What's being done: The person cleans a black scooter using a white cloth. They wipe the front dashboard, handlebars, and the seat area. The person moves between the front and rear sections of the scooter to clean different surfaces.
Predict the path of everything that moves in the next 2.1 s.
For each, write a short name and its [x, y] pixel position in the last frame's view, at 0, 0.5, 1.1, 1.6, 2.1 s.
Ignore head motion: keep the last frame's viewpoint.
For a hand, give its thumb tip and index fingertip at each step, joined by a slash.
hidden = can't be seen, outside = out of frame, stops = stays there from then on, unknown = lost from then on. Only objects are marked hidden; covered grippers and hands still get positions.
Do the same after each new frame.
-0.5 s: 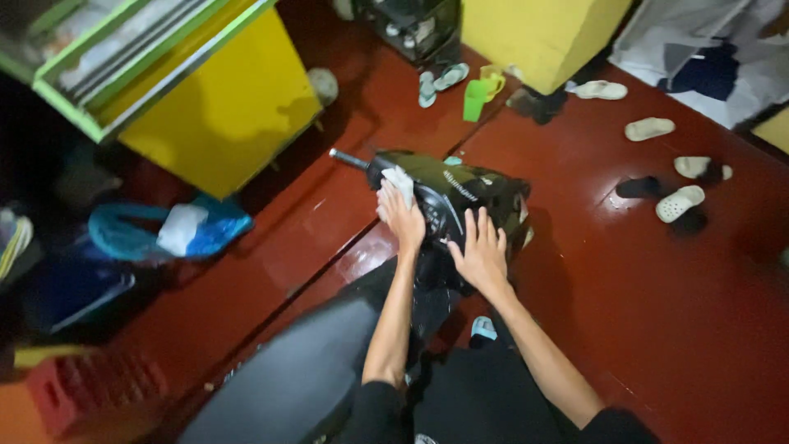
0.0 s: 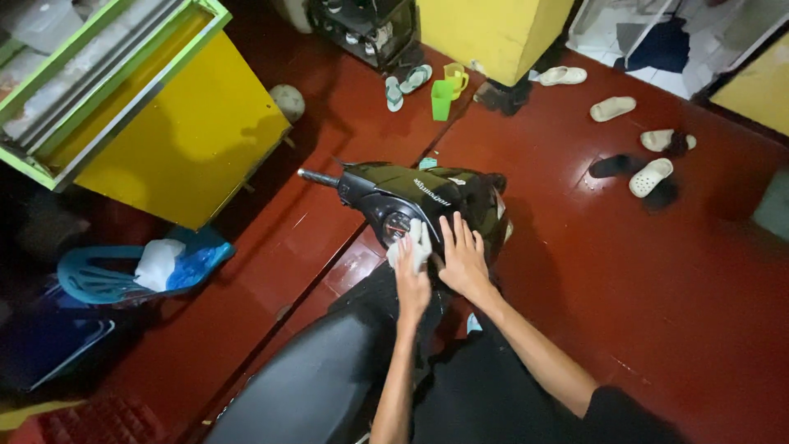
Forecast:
white cloth: [413, 245] [350, 212] [431, 280] [476, 275] [460, 247]
left hand: [424, 268]/[416, 237] [368, 214]/[371, 219] [440, 282]/[448, 284] [460, 264]/[440, 240] [461, 284]/[436, 254]
right hand: [436, 258]/[443, 217] [433, 262]/[437, 230] [457, 267]/[461, 229] [478, 271]/[472, 267] [476, 266]/[460, 241]

